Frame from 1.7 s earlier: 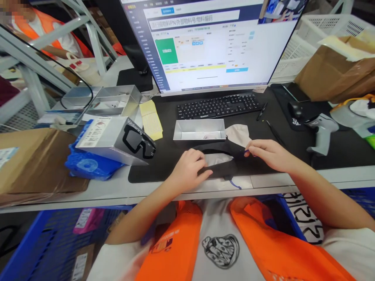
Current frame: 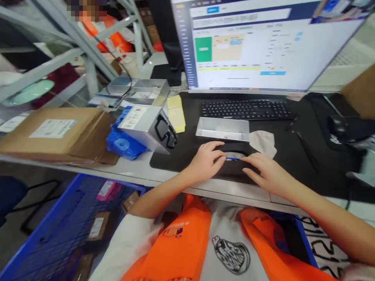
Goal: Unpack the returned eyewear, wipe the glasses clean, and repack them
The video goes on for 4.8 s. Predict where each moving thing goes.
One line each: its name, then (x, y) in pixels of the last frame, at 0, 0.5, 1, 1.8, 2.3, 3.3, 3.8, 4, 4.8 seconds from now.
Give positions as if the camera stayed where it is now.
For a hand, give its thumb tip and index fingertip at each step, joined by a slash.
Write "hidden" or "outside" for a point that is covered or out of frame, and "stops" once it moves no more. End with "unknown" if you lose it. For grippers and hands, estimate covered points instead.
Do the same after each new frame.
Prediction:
black zippered glasses case: (232, 160) (230, 161) (224, 161) (235, 162) (233, 155) (236, 171) (245, 164) (246, 166) (228, 135)
left hand: (224, 158)/(227, 158) (229, 170)/(233, 165) (222, 177)/(219, 146) (213, 161)/(213, 163) (211, 142)/(213, 146) (231, 171)/(229, 138) (241, 183)/(255, 168) (234, 173)/(251, 166) (224, 159)/(217, 133)
right hand: (243, 170)/(238, 162) (240, 172)/(234, 164) (232, 175)/(224, 146) (240, 174)/(234, 148) (236, 167)/(236, 138) (220, 155)/(222, 161) (250, 151)/(246, 159) (249, 152)/(246, 158) (259, 144)/(238, 144)

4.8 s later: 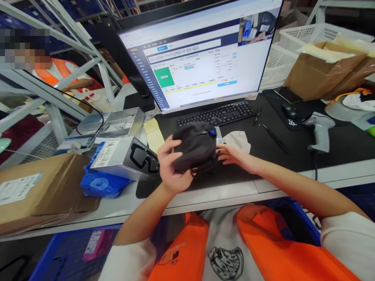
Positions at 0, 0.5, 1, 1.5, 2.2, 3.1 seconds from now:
black zippered glasses case: (195, 148) (193, 131) (195, 129) (196, 136) (199, 144) (195, 147)
left hand: (197, 169)/(183, 149) (178, 150)/(171, 122) (176, 138)/(171, 128) (171, 132)/(180, 132) (180, 138)/(183, 141) (136, 163)/(102, 157)
right hand: (228, 146)/(214, 150) (215, 118)/(216, 114) (209, 130)/(216, 114) (212, 128)/(210, 121) (208, 135)/(203, 130) (201, 160)/(189, 143)

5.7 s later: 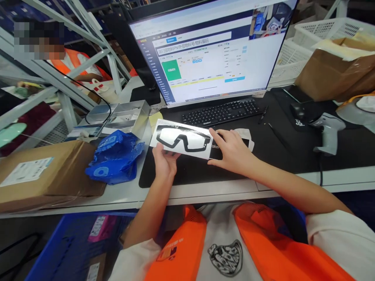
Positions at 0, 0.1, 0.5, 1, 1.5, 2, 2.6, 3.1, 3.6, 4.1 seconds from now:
silver box sleeve with glasses print: (182, 140) (178, 142) (203, 143) (192, 139) (197, 138) (189, 133) stops
yellow sticker sheets: (155, 119) (155, 119) (155, 119) (155, 119) (160, 130) (158, 125) (163, 126) (167, 128) (166, 125) (139, 108)
left hand: (157, 142)/(163, 140) (154, 145)/(160, 142) (181, 149)/(172, 142) (204, 156)/(189, 131) (163, 124)/(153, 125) (156, 121)/(152, 117) (145, 120)/(135, 100) (176, 128)/(176, 100) (171, 120)/(163, 87) (139, 106)/(128, 88)
right hand: (212, 159)/(213, 129) (224, 155)/(229, 126) unknown

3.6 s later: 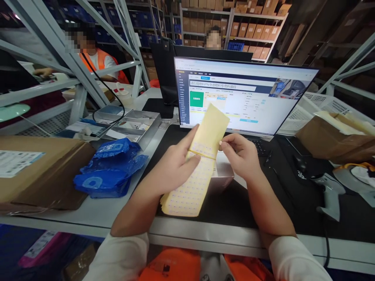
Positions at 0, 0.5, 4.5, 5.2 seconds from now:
silver box sleeve with glasses print: (221, 173) (221, 173) (211, 164) (216, 165)
yellow sticker sheets: (198, 162) (159, 126) (167, 151) (167, 151)
gray barcode scanner: (330, 195) (330, 195) (287, 207) (340, 194)
left hand: (200, 155)/(201, 123) (161, 125)/(156, 106) (197, 173)/(192, 153) (207, 186)/(195, 154)
right hand: (223, 142)/(221, 145) (224, 162)/(227, 170) (289, 233)/(293, 230) (333, 193)/(340, 195)

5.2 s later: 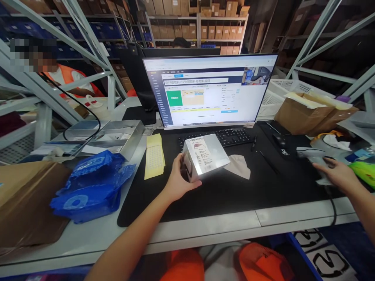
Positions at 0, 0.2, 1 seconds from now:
left hand: (200, 181)/(183, 152) (203, 186)/(189, 155) (201, 182)/(193, 160)
right hand: (313, 162)/(319, 162) (315, 162)/(322, 161) (276, 139)/(277, 135)

